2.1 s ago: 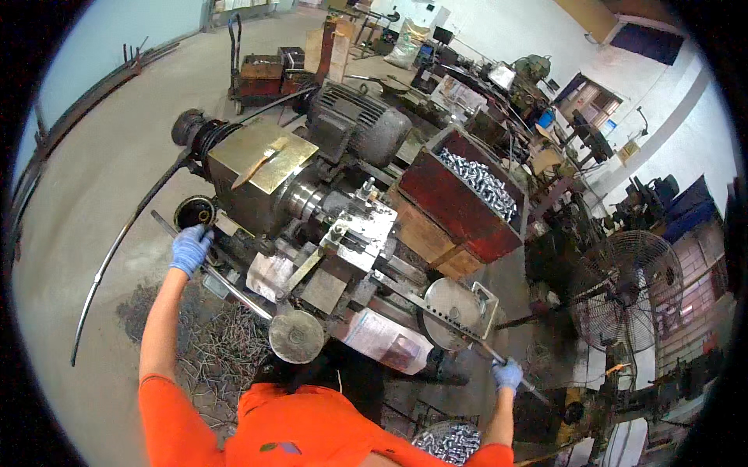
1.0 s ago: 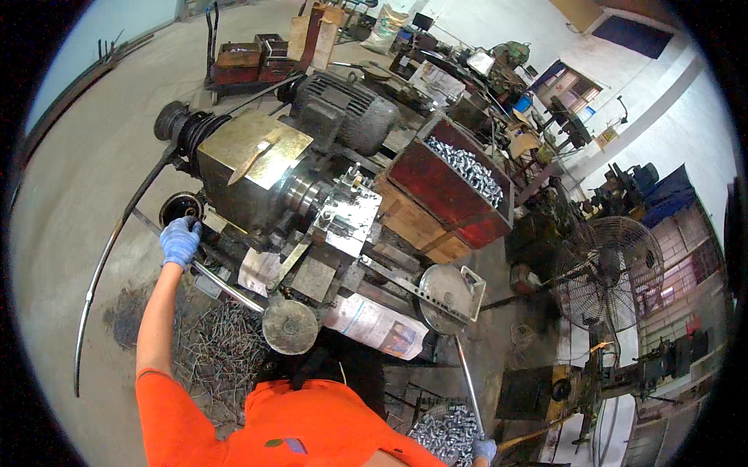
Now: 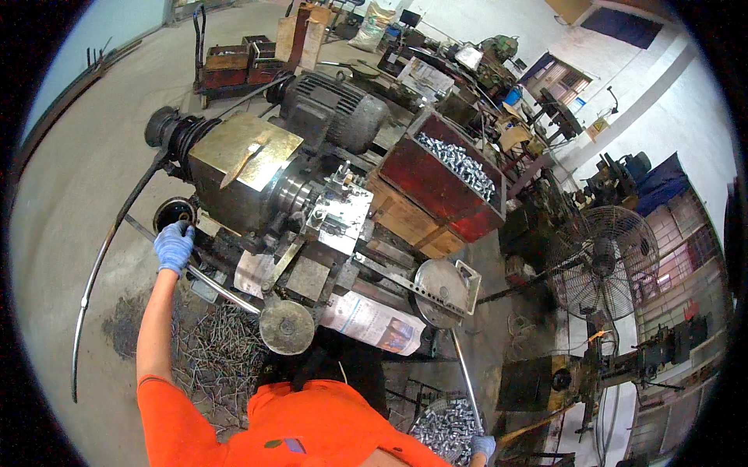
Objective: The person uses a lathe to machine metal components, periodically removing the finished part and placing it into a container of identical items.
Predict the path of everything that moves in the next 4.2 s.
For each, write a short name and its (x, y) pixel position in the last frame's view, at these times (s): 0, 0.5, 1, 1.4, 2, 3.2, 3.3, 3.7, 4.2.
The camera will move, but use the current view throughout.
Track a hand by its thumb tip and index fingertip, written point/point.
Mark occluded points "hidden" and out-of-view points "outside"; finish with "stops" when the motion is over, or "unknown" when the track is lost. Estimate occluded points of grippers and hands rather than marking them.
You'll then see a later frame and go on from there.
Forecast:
straight steel feed lever: (467, 383) (466, 384) (465, 384) (464, 384) (462, 387) (494, 312) stops
small metal component: hidden hidden hidden hidden hidden (308, 210) (308, 210) (308, 210) (326, 205)
left hand: (191, 227)/(186, 225) (190, 227)/(185, 224) (190, 227)/(183, 225) (190, 227)/(183, 225) (188, 227)/(182, 223) (156, 246)/(158, 242) (153, 261)/(153, 258) (204, 281)/(201, 278) (195, 287)/(187, 282)
right hand: (477, 436)/(484, 440) (474, 440)/(480, 443) (472, 439)/(478, 444) (471, 439)/(478, 444) (469, 443)/(476, 447) (475, 315)/(494, 306) (470, 326)/(489, 317) (469, 337)/(475, 340) (335, 199)/(351, 201)

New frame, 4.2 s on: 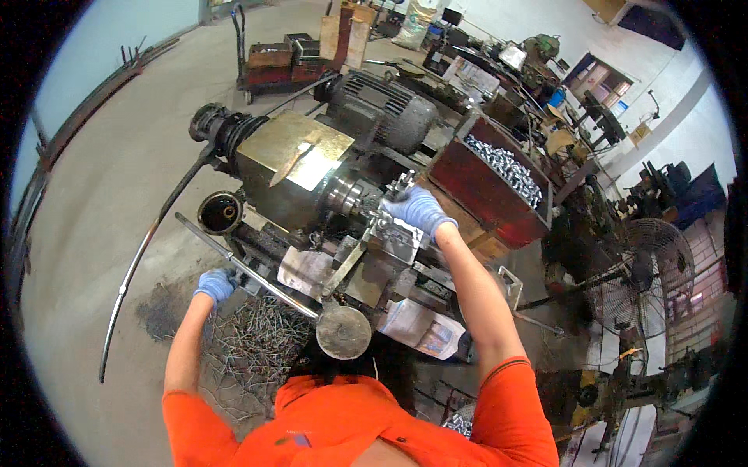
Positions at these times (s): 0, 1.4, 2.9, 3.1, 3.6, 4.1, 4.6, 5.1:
long bent clamping lever: (145, 243) (145, 243) (182, 226) (189, 221) (202, 193) (180, 216) (181, 230) (170, 257)
small metal component: (376, 205) (370, 211) (504, 179) hidden hidden hidden hidden hidden
small metal component: hidden hidden hidden hidden hidden (483, 410) (507, 365) (355, 208)
left hand: (238, 280)/(230, 274) (195, 302)/(189, 297) (175, 262)/(173, 263) (172, 257)/(167, 264) (170, 258)/(162, 268) (165, 253)/(159, 262) (177, 258)/(175, 258) (166, 311)/(154, 307)
right hand: (386, 201)/(401, 203) (409, 261)/(414, 257) (460, 188)/(481, 166) (444, 274)/(459, 259) (475, 410)/(481, 416) (479, 407)/(484, 413) (509, 370)/(503, 367) (345, 225)/(363, 217)

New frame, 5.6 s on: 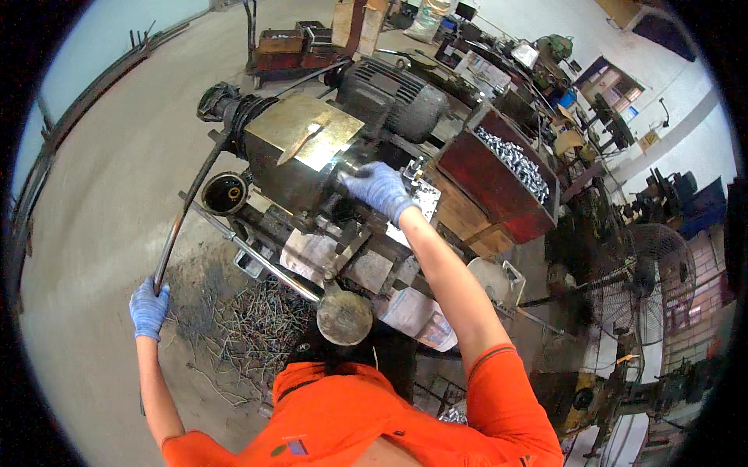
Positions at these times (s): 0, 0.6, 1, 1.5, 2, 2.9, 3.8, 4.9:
wooden-handled brush: (304, 139) (304, 139) (304, 139) (364, 199) (304, 151) stops
long bent clamping lever: (171, 239) (142, 202) (151, 219) stops
straight steel feed lever: (540, 322) (540, 322) (540, 322) (540, 322) (540, 322) (532, 354) (502, 382) (500, 388)
lathe tool slide block: (418, 204) (418, 204) (418, 204) (418, 204) (418, 204) (395, 209) stops
small metal component: (346, 175) (359, 182) (374, 189) (374, 189) (374, 189) (374, 189) hidden hidden
left hand: (163, 287)/(153, 279) (127, 225)/(124, 219) (291, 153)/(280, 125) (361, 212)/(359, 202) (299, 166)/(297, 153) (240, 261)/(236, 256) (212, 204)/(208, 217) (214, 208)/(217, 219)
right hand: (344, 176)/(358, 181) (348, 183)/(361, 183) (433, 305)/(439, 303) (453, 340)/(455, 339) (489, 328)/(490, 330) (515, 346)/(530, 341) (506, 432)/(510, 438) (500, 440)/(503, 447)

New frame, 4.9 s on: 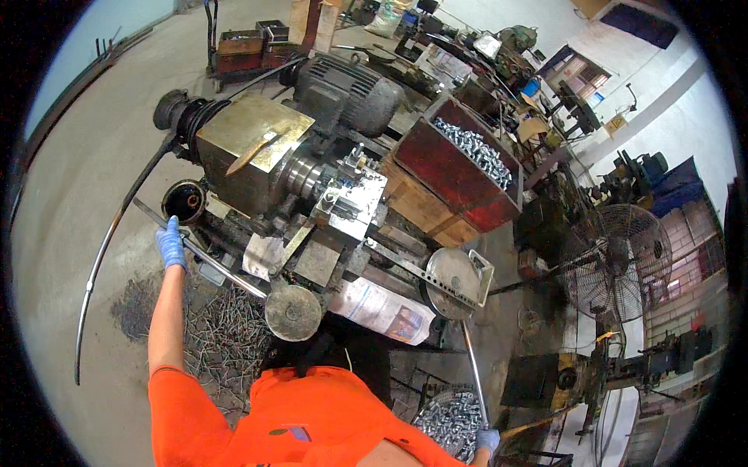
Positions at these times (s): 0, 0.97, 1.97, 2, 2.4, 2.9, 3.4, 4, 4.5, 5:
straight steel feed lever: (476, 376) (473, 378) (470, 379) (468, 378) (464, 377) (462, 381) (477, 370) (510, 314) stops
left hand: (173, 214)/(177, 226) (172, 214)/(177, 225) (171, 216)/(175, 222) (171, 215)/(175, 221) (171, 214)/(173, 221) (168, 213)/(175, 218) (168, 215)/(170, 224) (183, 246)/(183, 248) (218, 273)/(213, 271) (224, 272)/(218, 269)
right hand: (482, 427)/(487, 435) (479, 433)/(484, 438) (473, 437)/(480, 440) (472, 437)/(480, 439) (469, 438)/(476, 439) (467, 437)/(473, 441) (478, 378)/(487, 378) (475, 322)/(492, 316) (457, 276)/(460, 276) (381, 199)/(392, 206)

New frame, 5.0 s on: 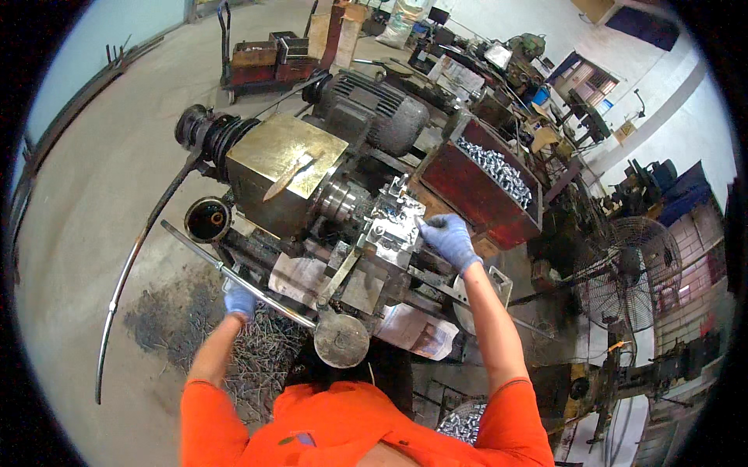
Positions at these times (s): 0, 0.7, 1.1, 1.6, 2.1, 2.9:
wooden-handled brush: (292, 175) (292, 175) (292, 175) (292, 175) (292, 175) (260, 170)
long bent clamping lever: (132, 255) (132, 255) (127, 267) (165, 274) (166, 251) (155, 294)
small metal component: (363, 211) (373, 210) (364, 208) (352, 209) (467, 173) hidden
left hand: (249, 291)/(242, 288) (228, 298)/(219, 295) (123, 252)/(118, 244) (175, 289)/(162, 286) (170, 262)/(162, 261) (260, 186)/(255, 170)
right hand: (417, 225)/(425, 230) (374, 204)/(380, 207) (361, 206)/(372, 201) (337, 217)/(360, 212) (441, 183)/(451, 186) (450, 334)/(455, 329)

